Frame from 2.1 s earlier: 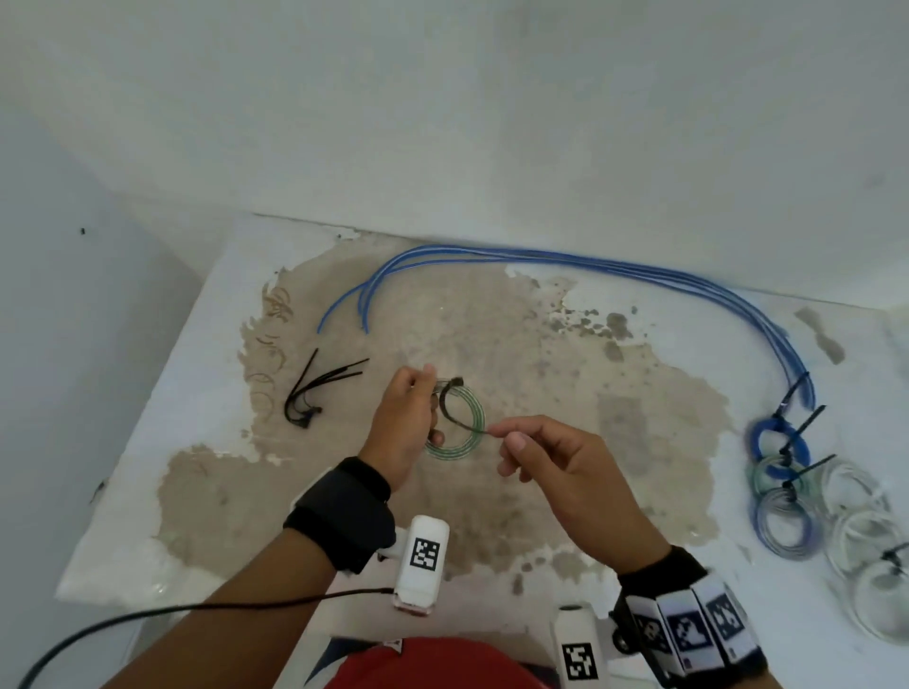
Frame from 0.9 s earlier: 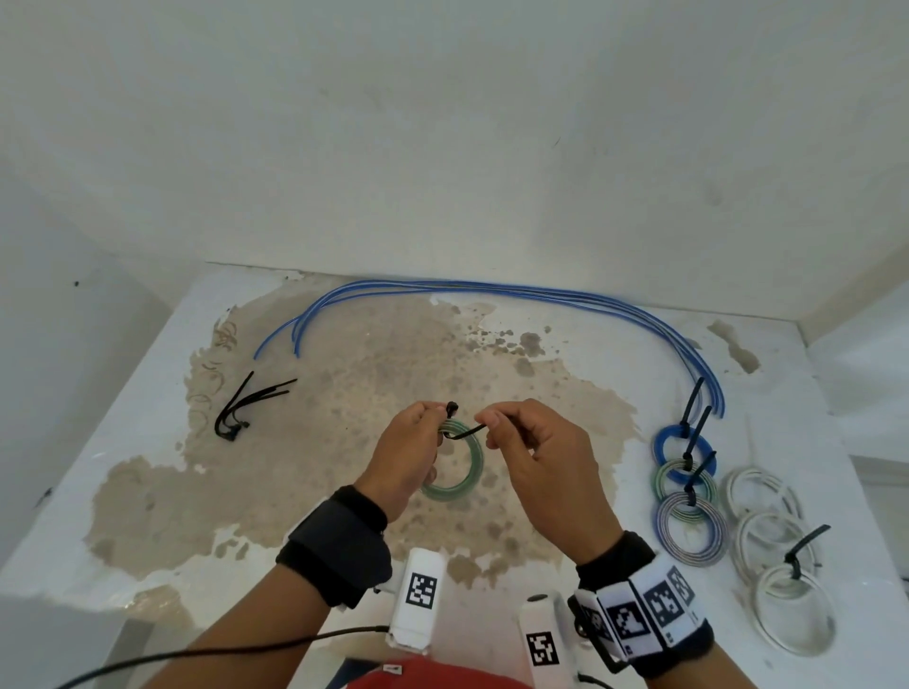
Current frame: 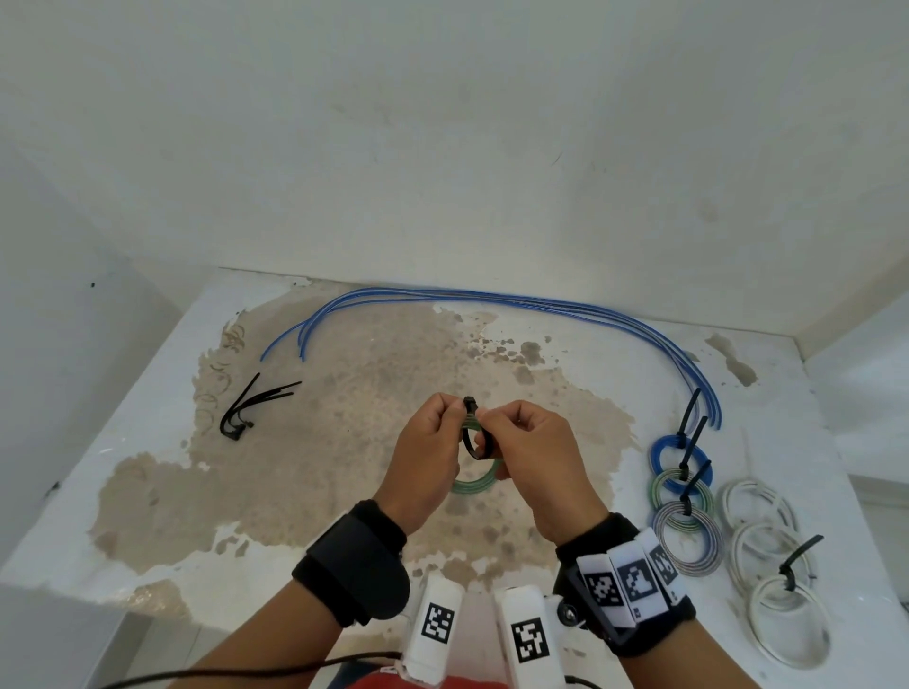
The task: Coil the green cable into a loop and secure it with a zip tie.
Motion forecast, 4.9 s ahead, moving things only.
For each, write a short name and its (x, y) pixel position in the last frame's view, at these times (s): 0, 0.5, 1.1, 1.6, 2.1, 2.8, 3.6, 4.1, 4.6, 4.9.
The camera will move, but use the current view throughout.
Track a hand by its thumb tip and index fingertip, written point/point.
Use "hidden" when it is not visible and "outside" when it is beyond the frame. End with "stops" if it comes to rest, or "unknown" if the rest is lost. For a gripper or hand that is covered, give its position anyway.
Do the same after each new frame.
green cable coil: (474, 466) (472, 458) (482, 481) (484, 470) (480, 468) (480, 475) (474, 479) (465, 472) (449, 455) (423, 455)
black zip tie: (473, 430) (474, 427) (480, 450) (488, 404) (489, 391) (492, 390) (493, 377) (488, 382) (464, 386) (442, 397)
left hand: (459, 402)/(470, 424) (461, 411)/(471, 429) (475, 429)/(481, 451) (474, 414)/(482, 433) (470, 415)/(469, 440) (472, 410)/(493, 436) (484, 418)/(482, 436) (476, 394)/(486, 428) (457, 380)/(468, 408) (418, 399)/(435, 424)
right hand: (480, 409)/(478, 430) (479, 415)/(476, 431) (483, 411)/(480, 423) (499, 357)/(492, 375) (480, 380)/(478, 395) (488, 377)/(487, 395) (488, 375)/(487, 391) (483, 373)/(484, 390) (474, 377)/(464, 399) (442, 437)/(437, 447)

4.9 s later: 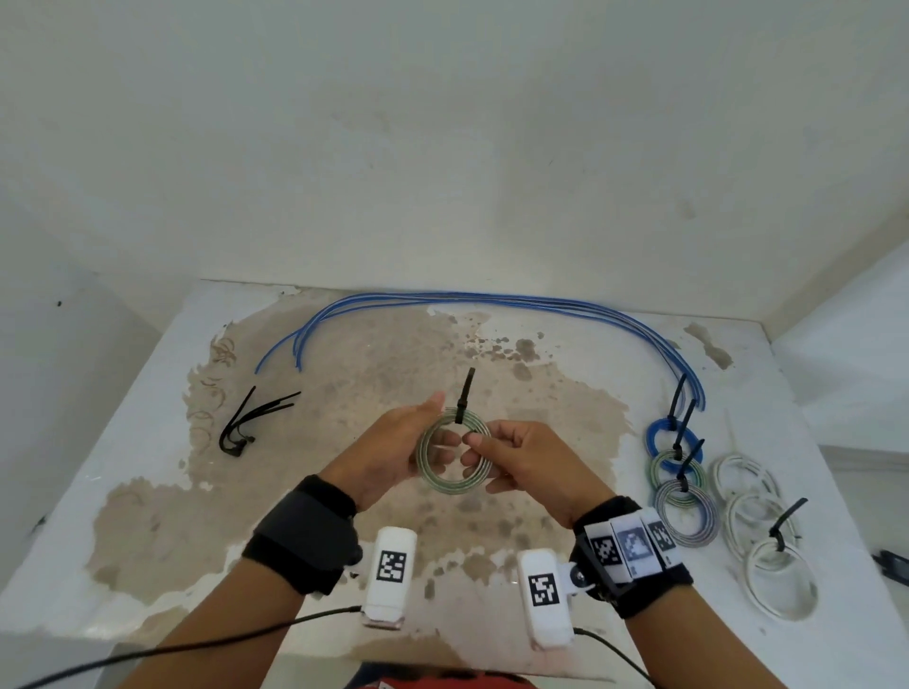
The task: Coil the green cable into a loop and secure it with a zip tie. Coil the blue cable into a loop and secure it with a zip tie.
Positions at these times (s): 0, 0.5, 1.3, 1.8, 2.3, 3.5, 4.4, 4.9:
green cable coil: (454, 453) (417, 451) (639, 567) (686, 549) stops
black zip tie: (464, 396) (425, 401) (666, 521) (689, 503) stops
blue cable: hidden hidden hidden hidden hidden hidden (694, 319) (649, 284)
left hand: (443, 400)/(458, 423) (393, 421)/(412, 429) (527, 544)/(510, 492) (509, 574)/(502, 499) (509, 576)/(502, 499) (633, 354)/(645, 353) (690, 320)/(680, 319) (621, 284)/(625, 286)
right hand: (469, 434)/(463, 445) (442, 434)/(429, 437) (626, 587)/(623, 578) (680, 580)/(680, 571) (686, 579)/(680, 569) (707, 339)/(696, 349) (710, 321)/(700, 332) (663, 284)/(656, 290)

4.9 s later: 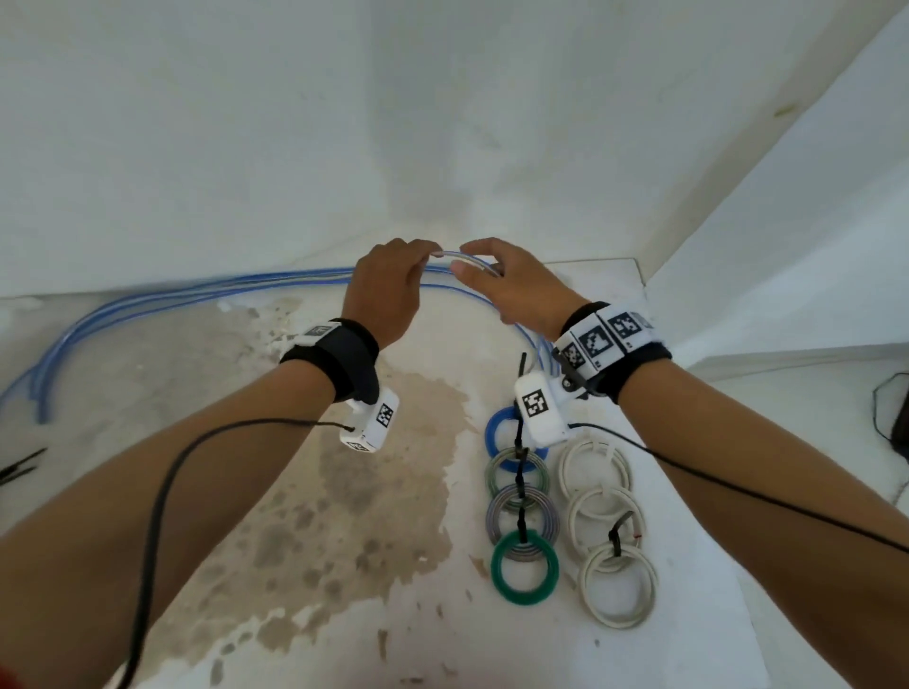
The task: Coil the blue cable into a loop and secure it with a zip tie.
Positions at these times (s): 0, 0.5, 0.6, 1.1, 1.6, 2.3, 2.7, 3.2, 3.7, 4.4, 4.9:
blue cable: (452, 254) (229, 210) (169, 218) (26, 243) (148, 357) (93, 409) (122, 439) (50, 453) outside outside outside
left hand: (417, 258)/(432, 256) (199, 295)/(218, 298) (159, 295)/(174, 291) (58, 379)/(52, 307) (139, 446)/(164, 472) (69, 419)/(95, 401) (118, 516)/(114, 501) (1, 453)/(48, 471) outside/(8, 501) outside outside
right hand: (456, 259)/(461, 262) (263, 289)/(261, 304) (208, 354)/(204, 327) (0, 290)/outside (127, 357)/(169, 360) (124, 412)/(145, 455) (261, 362)/(233, 424) (146, 425)/(85, 460) outside outside (8, 479)/outside

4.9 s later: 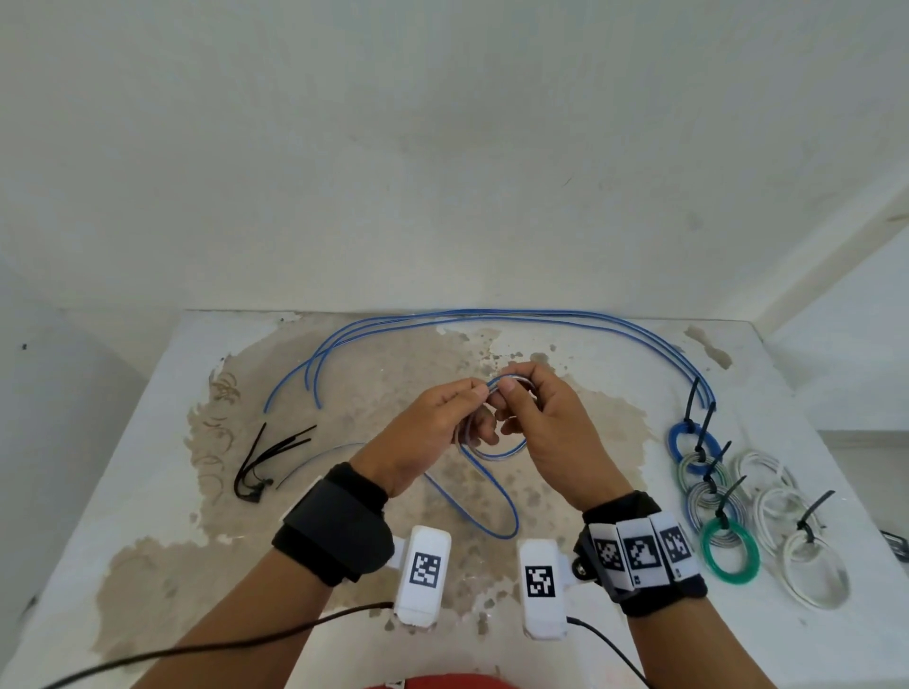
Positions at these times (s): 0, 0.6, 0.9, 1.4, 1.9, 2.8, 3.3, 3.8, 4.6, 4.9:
blue cable: (491, 422) (509, 300) (528, 291) (491, 279) (471, 292) (474, 420) (476, 415) (460, 420) (438, 383) (452, 415)
left hand: (483, 383)/(500, 411) (480, 286)/(500, 300) (492, 267)/(512, 282) (445, 251)/(477, 269) (429, 284)/(461, 294) (439, 387)/(460, 400) (464, 367)/(476, 391) (444, 376)/(453, 403) (392, 344)/(408, 359) (424, 374)/(435, 391)
right hand: (503, 382)/(493, 383) (502, 394)/(497, 392) (545, 338)/(559, 375) (588, 343)/(582, 365) (526, 386)/(500, 418) (515, 403)/(502, 385) (508, 393)/(495, 351) (488, 387)/(488, 358) (519, 385)/(502, 382) (533, 385)/(527, 373)

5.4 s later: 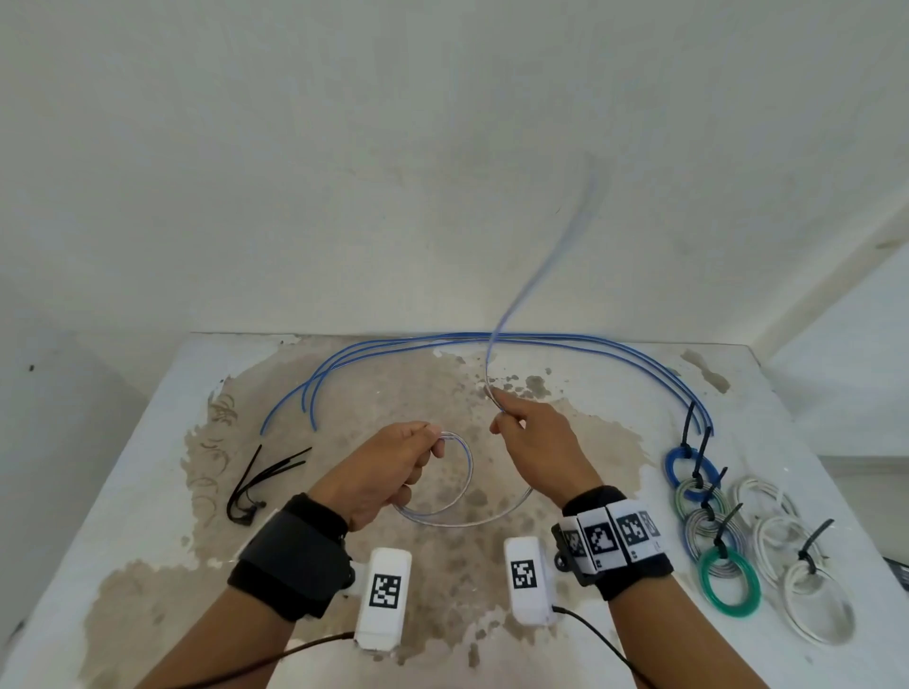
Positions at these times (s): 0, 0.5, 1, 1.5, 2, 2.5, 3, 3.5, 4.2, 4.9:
blue cable: (443, 479) (474, 469) (477, 467) (471, 471) (495, 459) (502, 437) (498, 455) (472, 455) (415, 378) (464, 445)
left hand: (434, 427)/(438, 454) (473, 406)/(478, 448) (459, 396)/(470, 435) (454, 400)/(466, 446) (453, 392)/(442, 436) (421, 349)/(437, 369) (447, 407)/(480, 410) (456, 411)/(462, 443) (372, 356)/(391, 367) (420, 425)/(440, 434)
right hand: (508, 410)/(484, 391) (506, 403)/(476, 380) (492, 419)/(481, 420) (478, 420)/(473, 435) (496, 414)/(492, 428) (514, 396)/(507, 405) (493, 411)/(487, 419) (489, 420)/(477, 422) (469, 421)/(458, 476) (487, 451)/(480, 458)

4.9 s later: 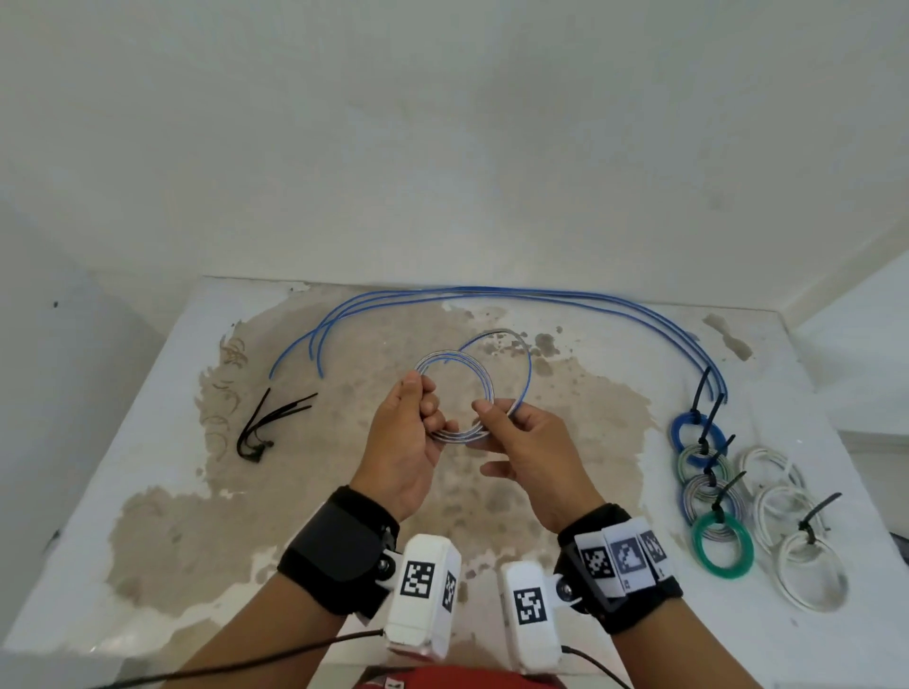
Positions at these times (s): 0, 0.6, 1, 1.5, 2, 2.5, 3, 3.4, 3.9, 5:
blue cable: (457, 396) (521, 440) (507, 396) (482, 333) (530, 362) (518, 385) (422, 340) (442, 385) (434, 380) (453, 398)
left hand: (414, 374)/(433, 385) (486, 404)/(495, 426) (461, 369)/(479, 386) (426, 316)/(446, 326) (489, 329)/(508, 344) (468, 348)/(490, 363) (374, 332)/(392, 336) (419, 342)/(431, 365) (426, 328)/(427, 362) (444, 358)/(455, 366)
right hand: (480, 403)/(474, 410) (547, 414)/(534, 423) (586, 375)/(551, 395) (595, 365)/(591, 401) (551, 370)/(546, 374) (529, 400)/(533, 408) (552, 373)/(547, 387) (518, 306)/(485, 302) (443, 315)/(414, 308) (437, 342)/(457, 376)

